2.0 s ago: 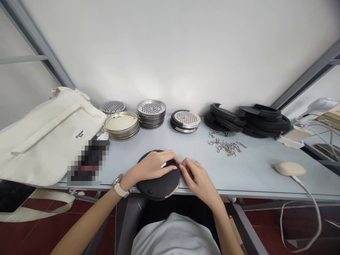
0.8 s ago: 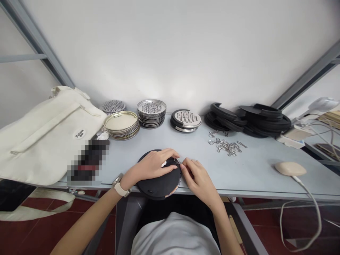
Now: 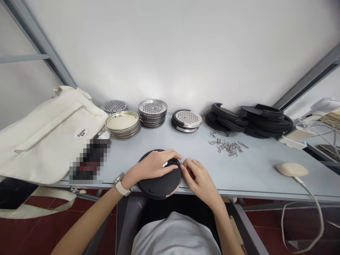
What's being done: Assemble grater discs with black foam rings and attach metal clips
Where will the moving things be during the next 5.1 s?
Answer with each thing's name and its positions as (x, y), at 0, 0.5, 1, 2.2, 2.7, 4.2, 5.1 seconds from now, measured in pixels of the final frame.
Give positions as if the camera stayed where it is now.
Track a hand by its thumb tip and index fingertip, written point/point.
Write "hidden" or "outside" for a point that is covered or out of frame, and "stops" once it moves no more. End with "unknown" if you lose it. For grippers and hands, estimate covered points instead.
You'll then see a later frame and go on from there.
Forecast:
left hand: (177, 167)/(182, 161) (177, 167)/(183, 159) (177, 167)/(183, 159) (174, 162)/(177, 156) (175, 165)/(178, 158) (175, 166)/(182, 160) (175, 165)/(181, 161)

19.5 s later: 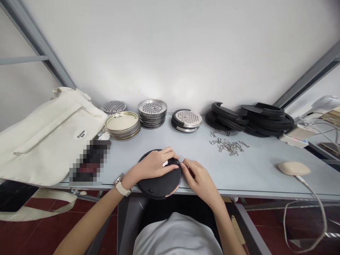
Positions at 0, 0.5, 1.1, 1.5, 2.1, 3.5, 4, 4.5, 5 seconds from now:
right hand: (182, 165)/(186, 174) (182, 167)/(188, 176) (183, 165)/(183, 172) (182, 164)/(182, 171) (182, 164)/(184, 172) (183, 166)/(183, 169) (182, 166)/(184, 170) (183, 166)/(183, 168) (183, 165)/(183, 168)

